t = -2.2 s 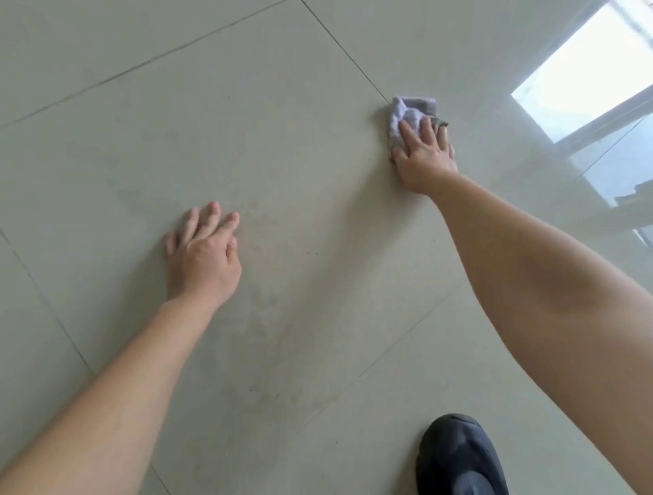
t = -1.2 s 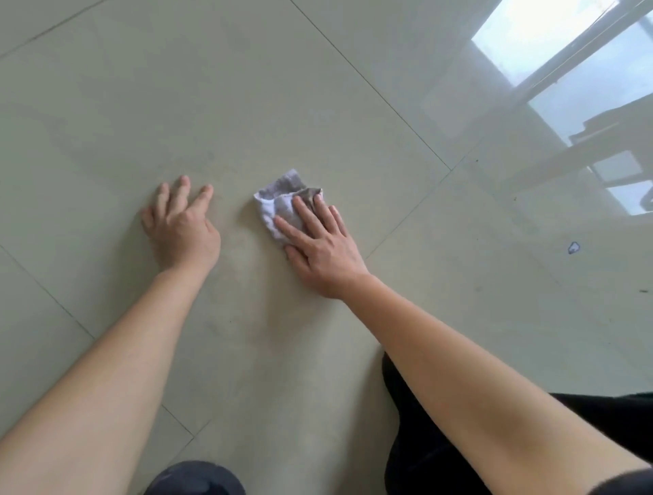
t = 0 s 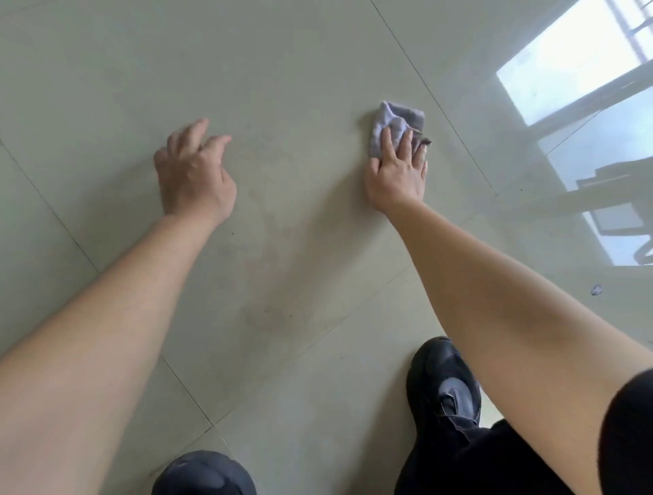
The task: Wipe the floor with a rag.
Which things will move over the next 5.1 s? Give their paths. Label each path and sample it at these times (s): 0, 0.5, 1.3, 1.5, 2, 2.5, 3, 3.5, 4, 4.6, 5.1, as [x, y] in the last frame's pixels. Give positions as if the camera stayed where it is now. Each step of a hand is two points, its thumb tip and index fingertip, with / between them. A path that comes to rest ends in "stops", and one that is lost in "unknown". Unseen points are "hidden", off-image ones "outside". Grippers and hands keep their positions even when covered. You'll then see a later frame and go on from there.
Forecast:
pale lavender-grey rag: [397, 129] [359, 163] [533, 130] [562, 102] [481, 142] [478, 76] [475, 56] [412, 54] outside outside outside
left hand: [213, 170]/[222, 140] [283, 170]/[291, 135] [446, 186]/[447, 150] [443, 188]/[449, 153] [437, 121]/[428, 108] [409, 63]/[397, 35] [410, 57]/[400, 28] [349, 25]/outside [368, 27]/outside [367, 28]/outside [369, 26]/outside
right hand: [377, 160]/[388, 132] [342, 198]/[345, 166] [535, 164]/[524, 132] [553, 131]/[545, 105] [490, 182]/[472, 152] [460, 105]/[463, 81] [465, 92]/[462, 63] [420, 94]/[400, 78] [441, 30]/[437, 9] outside outside

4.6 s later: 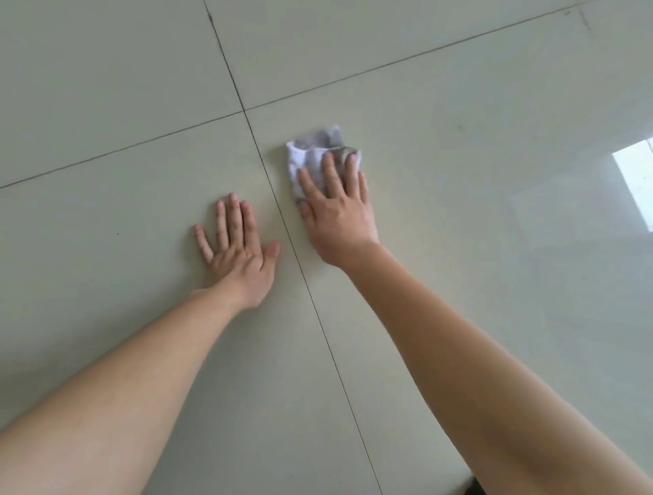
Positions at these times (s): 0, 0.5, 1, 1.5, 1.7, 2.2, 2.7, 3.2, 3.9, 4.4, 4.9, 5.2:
pale lavender-grey rag: [319, 160] [337, 84] [528, 158] [499, 189] [554, 175] [389, 68] [427, 71] [632, 81] [587, 41] [629, 114] [638, 158] [509, 206]
left hand: [271, 240]/[241, 201] [272, 239]/[240, 201] [273, 240]/[244, 204] [309, 214]/[273, 178] [372, 169]/[342, 128] [376, 169]/[344, 134] [376, 169]/[343, 136] [455, 139]/[420, 97] [477, 134]/[447, 103] [471, 132]/[447, 100] [418, 204]/[421, 167] [440, 225]/[421, 185]
right hand: [303, 198]/[304, 167] [318, 118]/[322, 89] [491, 177]/[509, 160] [476, 221]/[486, 192] [522, 199]/[538, 175] [400, 101]/[387, 76] [419, 116]/[410, 89] [590, 100]/[601, 82] [565, 73]/[565, 51] [594, 143]/[604, 118] [619, 188]/[617, 163] [505, 253]/[491, 223]

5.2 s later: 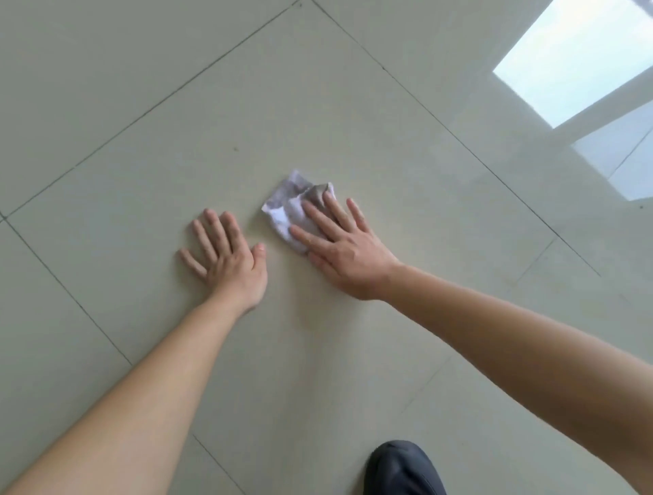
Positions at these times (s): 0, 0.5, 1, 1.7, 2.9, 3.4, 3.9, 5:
pale lavender-grey rag: [298, 206] [438, 155] [473, 189] [530, 219] [305, 410] [384, 254] [525, 309] outside
left hand: [255, 245]/[221, 216] [260, 243]/[221, 217] [268, 248]/[238, 217] [295, 269]/[278, 231] [296, 268]/[282, 227] [275, 269]/[279, 232] [282, 314]/[282, 254] outside
right hand: [311, 252]/[295, 227] [411, 196]/[417, 173] [468, 225]/[464, 196] [513, 254]/[516, 227] [337, 445]/[320, 423] [368, 302]/[370, 280] [604, 333]/[538, 299] outside

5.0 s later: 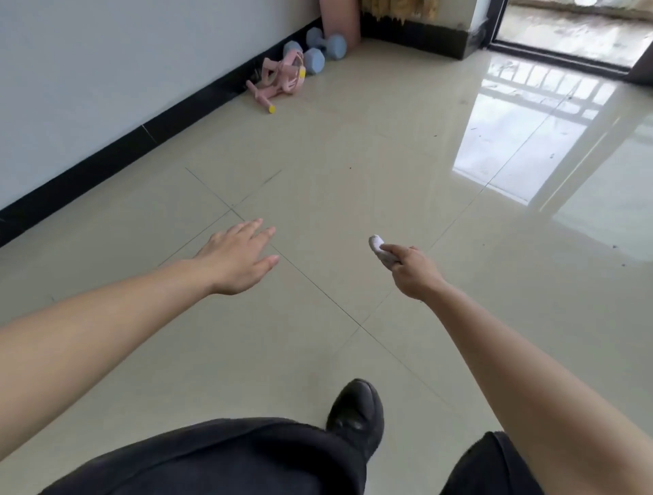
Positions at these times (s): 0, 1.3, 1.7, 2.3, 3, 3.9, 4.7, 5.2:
pale lavender-grey rag: [384, 251] [339, 207] [319, 217] [315, 196] [282, 177] [353, 253] outside hidden
left hand: [275, 254]/[270, 224] [287, 257]/[267, 246] [283, 258]/[269, 246] [264, 274]/[245, 266] [269, 272]/[245, 263] [274, 263]/[247, 262] outside unknown
right hand: [397, 260]/[378, 248] [350, 221]/[340, 213] [325, 233]/[316, 226] [309, 211]/[308, 200] [277, 190]/[277, 180] [360, 278]/[349, 258] outside unknown

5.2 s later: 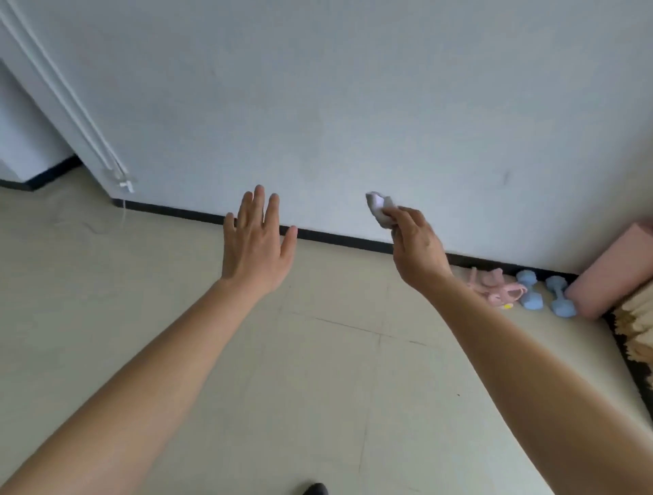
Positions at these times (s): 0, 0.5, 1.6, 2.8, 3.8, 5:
pale lavender-grey rag: [382, 209] [59, 259] outside outside outside outside
left hand: [291, 226]/[271, 196] outside outside outside outside outside
right hand: [404, 230]/[387, 208] [108, 269]/[76, 254] outside outside outside outside

